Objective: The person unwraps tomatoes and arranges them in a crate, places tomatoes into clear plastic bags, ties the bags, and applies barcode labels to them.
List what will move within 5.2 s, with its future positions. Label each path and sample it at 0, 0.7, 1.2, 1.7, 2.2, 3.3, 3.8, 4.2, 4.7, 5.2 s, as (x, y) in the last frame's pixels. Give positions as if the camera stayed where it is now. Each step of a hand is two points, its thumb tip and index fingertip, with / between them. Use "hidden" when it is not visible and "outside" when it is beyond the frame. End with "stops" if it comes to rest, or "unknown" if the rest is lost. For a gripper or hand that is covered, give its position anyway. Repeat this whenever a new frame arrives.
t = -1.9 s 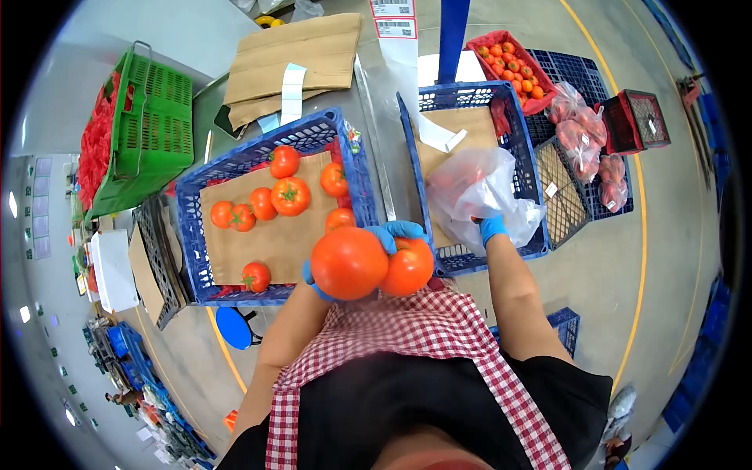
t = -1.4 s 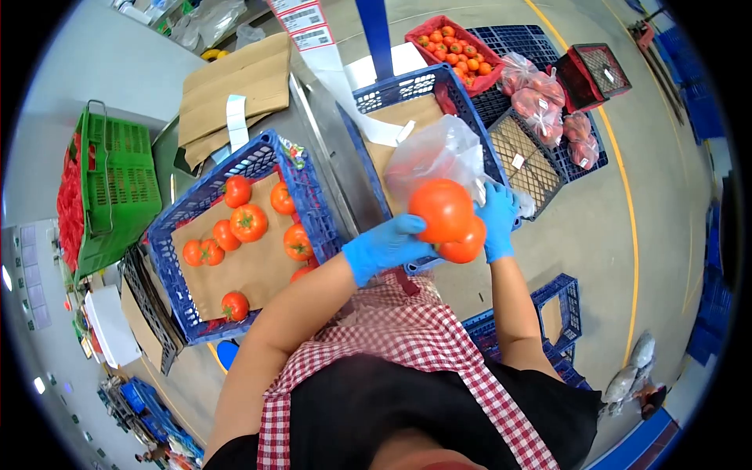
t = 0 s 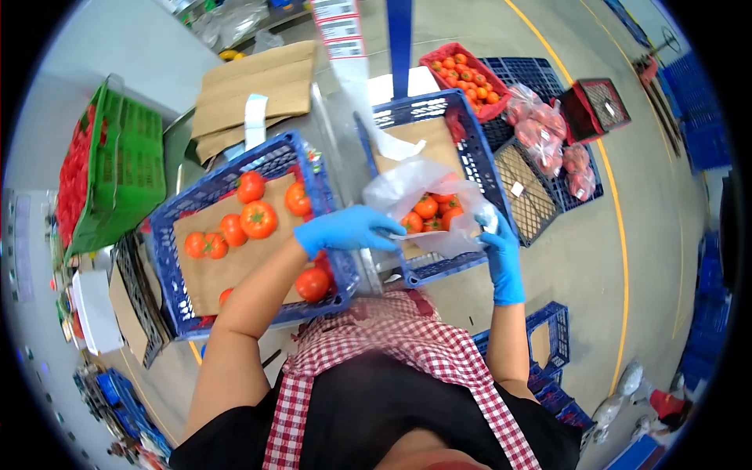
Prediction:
clear plastic bag: (425, 207) (442, 205) (442, 205) (442, 205) (439, 200) (432, 192) stops
red tomato: (234, 229) hidden hidden (247, 246) (274, 252) (435, 226) hidden hidden hidden hidden
large red tomato: (259, 219) (259, 230) (266, 231) (259, 210) (269, 189) (434, 201) (422, 194) stops
red tomato: hidden hidden (379, 205) (445, 196) (441, 194) hidden hidden hidden hidden hidden
red tomato: (313, 283) (313, 283) (313, 283) (313, 283) (313, 283) (313, 283) (313, 283) (313, 283) (265, 285) (255, 298)
left hand: (393, 245)/(399, 235) (265, 251)/(247, 213) (262, 253)/(263, 226) (265, 236)/(250, 192) (225, 199)/(289, 190) (446, 200)/(450, 190) (414, 211)/(408, 201) (254, 211)/(233, 194) (279, 299)/(256, 272) (260, 312)/(251, 280)
right hand: (484, 234)/(488, 206) (308, 254)/(295, 247) (404, 188)/(362, 188) (434, 233)/(441, 214) (436, 220)/(440, 215) (488, 222)/(484, 201) (491, 214)/(487, 196) (498, 201)/(497, 190) (465, 199)/(468, 180) (294, 213)/(273, 200)

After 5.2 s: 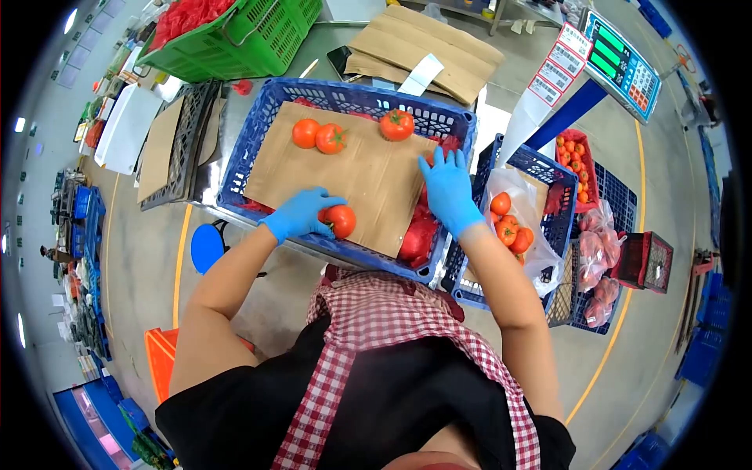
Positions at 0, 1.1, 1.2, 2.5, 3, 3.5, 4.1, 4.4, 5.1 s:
clear plastic bag: (517, 229) (517, 229) (517, 229) (528, 229) (525, 223) (516, 221) (535, 246) stops
red tomato: (430, 163) (524, 241) hidden hidden hidden hidden hidden hidden hidden
red tomato: (340, 220) (562, 209) (566, 221) hidden hidden hidden hidden hidden hidden
left hand: (333, 235)/(344, 202) (544, 211)/(544, 215) (555, 226)/(552, 227) (551, 201)/(553, 191) (513, 155)/(505, 151) (501, 160)/(497, 152) (556, 215)/(553, 223) (534, 245)/(536, 246) (546, 246)/(552, 243)
right hand: (434, 177)/(425, 154) (515, 244)/(522, 241) (510, 253)/(515, 254) (518, 262)/(521, 258) (541, 249)/(553, 235) (530, 274)/(531, 276) (562, 308)/(560, 282) (562, 295)/(565, 277) (568, 253)/(563, 253)

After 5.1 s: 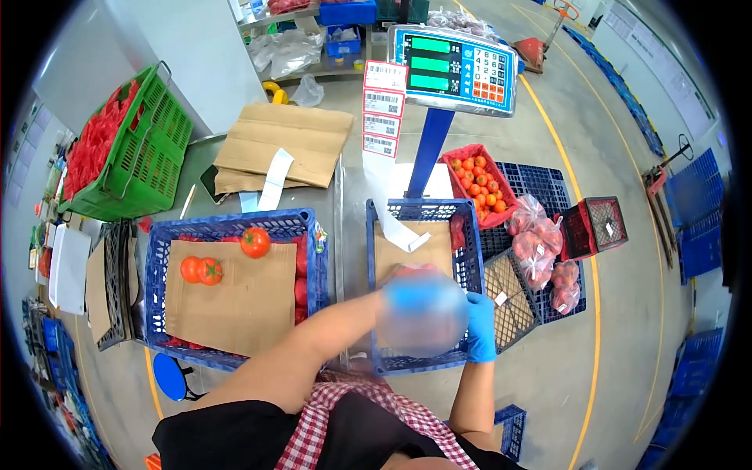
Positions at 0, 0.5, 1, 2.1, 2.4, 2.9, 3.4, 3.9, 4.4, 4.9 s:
clear plastic bag: (421, 308) (424, 304) (418, 301) (415, 302) (413, 291) (413, 291) (413, 291) (413, 291) (416, 302) (450, 304)
barcode label: (381, 125) (381, 125) (381, 125) (381, 125) (381, 125) (387, 122) (466, 177) (412, 266) (415, 269) (453, 271)
left hand: (442, 298)/(449, 291) (442, 283)/(442, 294) (403, 275)/(408, 278) (421, 274)/(429, 239) (382, 145)/(384, 136) (369, 148)/(372, 141) (368, 157)/(367, 149) (340, 205)/(337, 198) (338, 208)/(334, 207) (335, 208)/(332, 207)
right hand: (461, 300)/(456, 303) (477, 289)/(479, 305) (458, 321)/(459, 327) (459, 284)/(461, 274) (442, 198)/(441, 176) (379, 148)/(380, 140) (472, 183)/(463, 187) (413, 264)/(414, 253) (433, 302)/(444, 304) (499, 294)/(493, 303)

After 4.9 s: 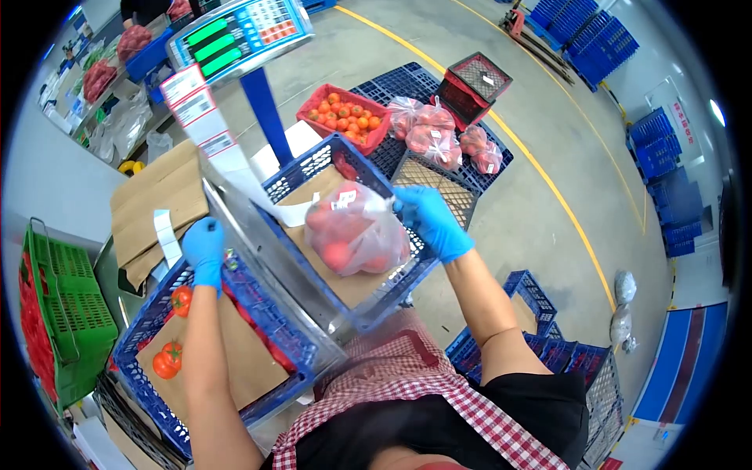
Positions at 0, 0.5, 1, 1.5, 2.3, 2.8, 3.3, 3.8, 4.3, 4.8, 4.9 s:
clear plastic bag: (356, 229) (484, 130) (475, 160) (473, 175) (473, 175) hidden hidden hidden hidden hidden hidden
clear plastic bag: hidden hidden hidden hidden hidden hidden hidden (247, 442) outside (152, 451) (166, 448)
barcode label: (344, 200) (473, 116) (473, 151) (467, 156) hidden hidden hidden hidden hidden hidden hidden
left hand: (215, 223)/(214, 225) (191, 238)/(175, 235) (166, 259)/(154, 262) (156, 271)/(151, 271) (195, 462)/(187, 457) (273, 421)/(268, 423) (232, 428)/(227, 428) (262, 451)/(262, 451) outside (155, 450)/(134, 438) (167, 444)/(150, 426)
right hand: (397, 189)/(398, 201) (509, 110)/(507, 118) (493, 162)/(494, 166) (484, 185)/(492, 184) (455, 339)/(452, 340) (396, 308)/(396, 309) (426, 369)/(429, 365) (299, 434)/(300, 423) outside/(145, 446) outside outside

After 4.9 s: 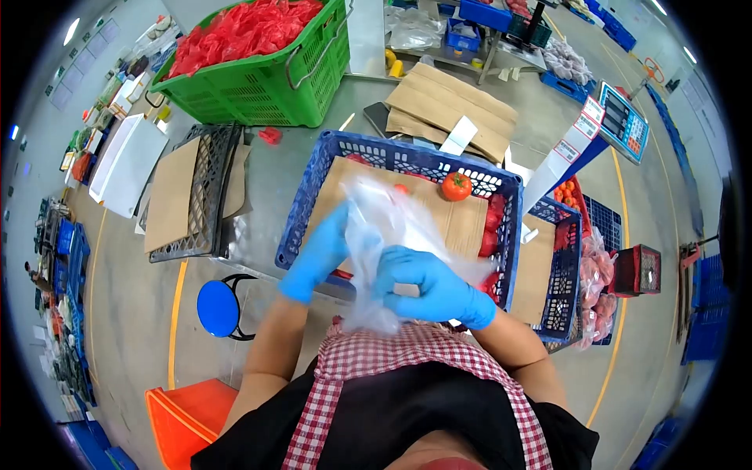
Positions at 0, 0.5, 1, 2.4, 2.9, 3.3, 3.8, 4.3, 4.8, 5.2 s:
clear plastic bag: (394, 241) (378, 262) (357, 245) (360, 219) (360, 210) (394, 212) (573, 249) (536, 281) (538, 291) (553, 290)
brown cardboard sheet: (411, 211) (411, 211) (411, 211) (411, 211) (411, 211) (411, 211) (411, 211) (411, 211) (407, 227) (345, 195)
red tomato: (371, 192) (371, 192) (371, 192) (348, 231) (356, 231) hidden hidden hidden hidden hidden
red tomato: (401, 189) (401, 189) (402, 189) (361, 200) (356, 195) hidden hidden hidden hidden hidden
red tomato: (456, 187) (456, 187) (456, 187) (454, 186) (427, 193) (404, 224) hidden hidden hidden hidden
left hand: (357, 236)/(355, 206) (361, 244)/(356, 216) (280, 204)/(275, 184) (321, 256)/(328, 250) (333, 234)/(330, 189) (365, 230)/(363, 158) (628, 220)/(634, 212) (549, 243)/(550, 222) (356, 217)/(323, 192) (260, 175)/(267, 177)
right hand: (397, 301)/(385, 294) (358, 247)/(347, 229) (391, 185)/(387, 166) (447, 181)/(454, 169) (448, 159)/(400, 163) (418, 215)/(431, 181) (616, 276)/(635, 259) (555, 294)/(574, 282) (538, 269)/(537, 258) (477, 269)/(484, 252)

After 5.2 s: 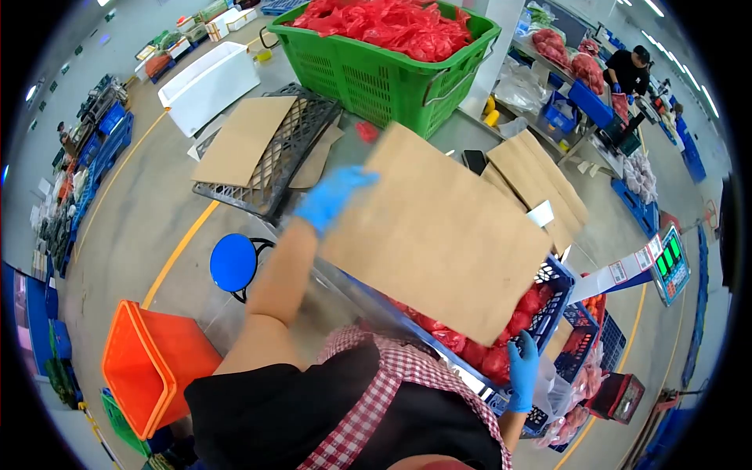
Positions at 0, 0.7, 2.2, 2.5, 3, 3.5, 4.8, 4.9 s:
brown cardboard sheet: (435, 233) (271, 143) (298, 144) stops
red plastic wrappers: hidden hidden (468, 259) (466, 244) (463, 275) (453, 225) (424, 265) (424, 269)
red plastic wrappers: hidden (471, 273) (493, 266) (539, 262) (519, 310) (533, 289) (531, 320) (534, 316)
left hand: (374, 178)/(375, 182) (231, 163)/(219, 165) (466, 260)/(470, 247) (477, 228)/(474, 223) (491, 261)/(499, 240) (467, 202)/(469, 199) (429, 313)/(440, 293) (427, 321)/(439, 302)
right hand: (511, 346)/(521, 333) (466, 287)/(481, 270) (493, 275)/(499, 263) (550, 263)/(552, 256) (478, 300)/(490, 286) (541, 282)/(539, 283) (498, 306)/(503, 295) (504, 298)/(506, 289)

